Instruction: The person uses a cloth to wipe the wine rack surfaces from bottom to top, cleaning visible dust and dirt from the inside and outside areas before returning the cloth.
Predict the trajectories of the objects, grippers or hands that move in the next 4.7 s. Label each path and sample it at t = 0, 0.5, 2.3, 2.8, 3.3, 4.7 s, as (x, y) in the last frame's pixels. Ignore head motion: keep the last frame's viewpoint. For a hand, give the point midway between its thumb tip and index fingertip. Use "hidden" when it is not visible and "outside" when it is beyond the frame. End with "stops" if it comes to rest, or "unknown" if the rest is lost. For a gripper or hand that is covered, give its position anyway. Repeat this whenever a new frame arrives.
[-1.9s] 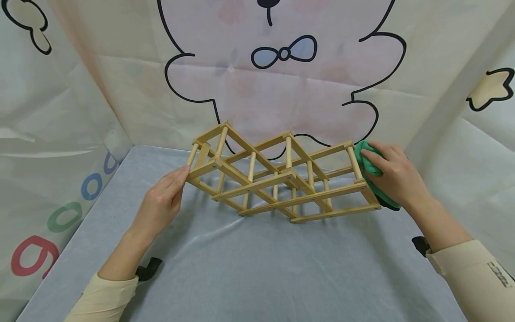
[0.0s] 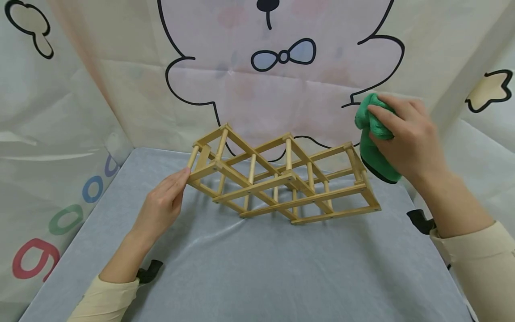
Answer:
green cloth: (376, 139) (331, 138) (325, 152) (306, 145) (259, 131) (265, 149)
right hand: (377, 117) (332, 129) (300, 152) (300, 122) (252, 112) (239, 143)

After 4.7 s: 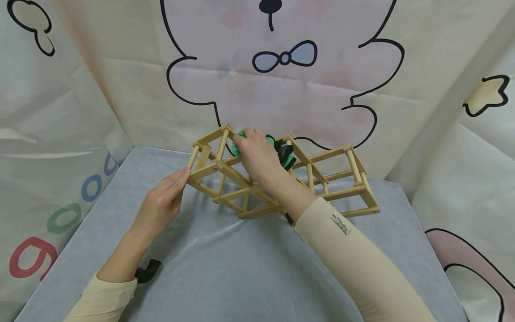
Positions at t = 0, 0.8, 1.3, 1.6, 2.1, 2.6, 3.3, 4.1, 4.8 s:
green cloth: (266, 149) (270, 126) (353, 120) (402, 132) (421, 177) (417, 219) (412, 237) (417, 238) (411, 235)
left hand: (188, 179) (189, 178) (201, 160) (230, 159) (283, 174) (298, 175) (301, 177) (278, 172) (266, 173)
right hand: (240, 143) (264, 101) (349, 79) (403, 93) (424, 144) (422, 188) (415, 208) (419, 210) (413, 209)

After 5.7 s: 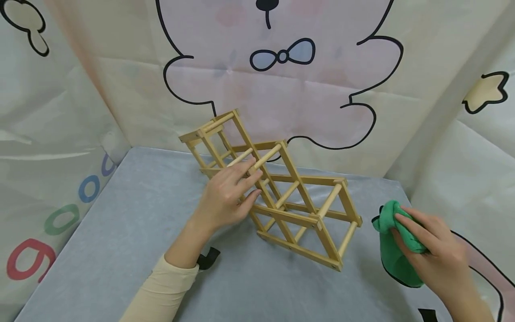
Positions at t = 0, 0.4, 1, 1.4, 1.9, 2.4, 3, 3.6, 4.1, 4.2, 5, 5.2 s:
green cloth: (398, 243) (381, 255) (362, 264) (371, 254) (374, 243) (364, 218) (355, 230) (355, 251) (368, 262) (371, 256) (396, 239) (398, 233)
left hand: (264, 182) (264, 178) (264, 179) (263, 178) (263, 178) (263, 178) (263, 179) (263, 179) (264, 179) (264, 179) (271, 166) (279, 157)
right hand: (401, 229) (382, 246) (361, 260) (368, 242) (367, 219) (361, 191) (344, 211) (353, 246) (364, 252) (367, 248) (393, 221) (397, 215)

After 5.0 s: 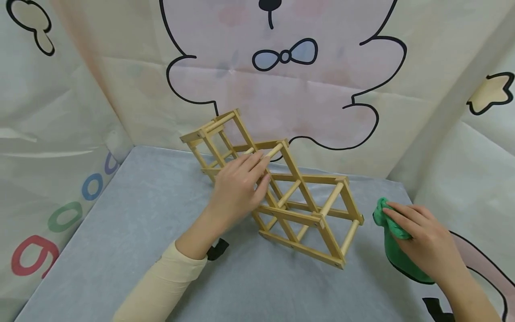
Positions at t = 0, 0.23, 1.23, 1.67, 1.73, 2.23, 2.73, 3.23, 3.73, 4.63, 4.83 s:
wooden wine rack: (274, 189) (274, 189) (275, 190) (276, 195) (276, 197) (273, 205) (268, 208) (263, 204) (266, 199) stops
left hand: (273, 166) (281, 157) (281, 161) (284, 162) (284, 162) (290, 167) (292, 169) (293, 173) (299, 174) (301, 167) (292, 157)

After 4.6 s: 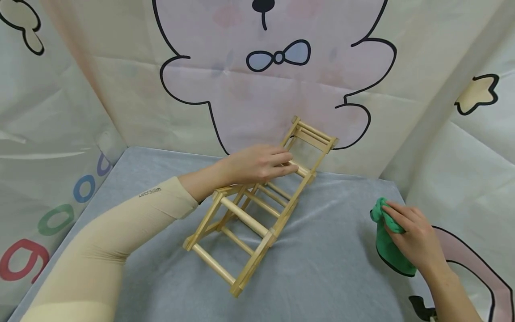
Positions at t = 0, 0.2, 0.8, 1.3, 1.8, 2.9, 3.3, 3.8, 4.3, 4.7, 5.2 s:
wooden wine rack: (264, 198) (264, 198) (264, 198) (264, 198) (265, 199) (266, 177) (266, 177) (266, 177) (265, 177) (268, 179) (279, 181)
left hand: (295, 166) (286, 156) (242, 170) (246, 206) (246, 209) (217, 162) (224, 174) (239, 190) (241, 190) (230, 187) (232, 181)

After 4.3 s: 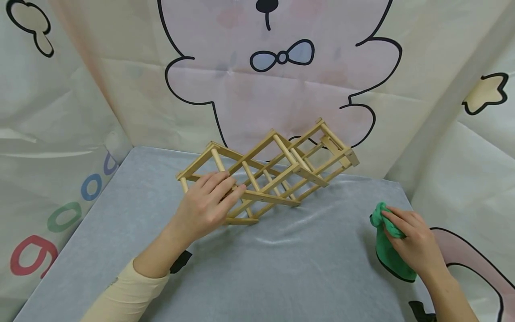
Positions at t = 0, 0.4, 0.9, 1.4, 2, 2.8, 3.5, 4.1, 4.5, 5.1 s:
wooden wine rack: (268, 177) (271, 179) (282, 181) stops
green cloth: (389, 241) (390, 243) (393, 245) (395, 246) (392, 250) (373, 251) (339, 242) (318, 238) (316, 236) (300, 236)
left hand: (244, 189) (233, 187) (235, 181) (232, 182) (206, 189) (201, 194) stops
right hand: (389, 223) (390, 223) (394, 225) (395, 226) (390, 233) (373, 238) (335, 240) (311, 240) (304, 238) (294, 233)

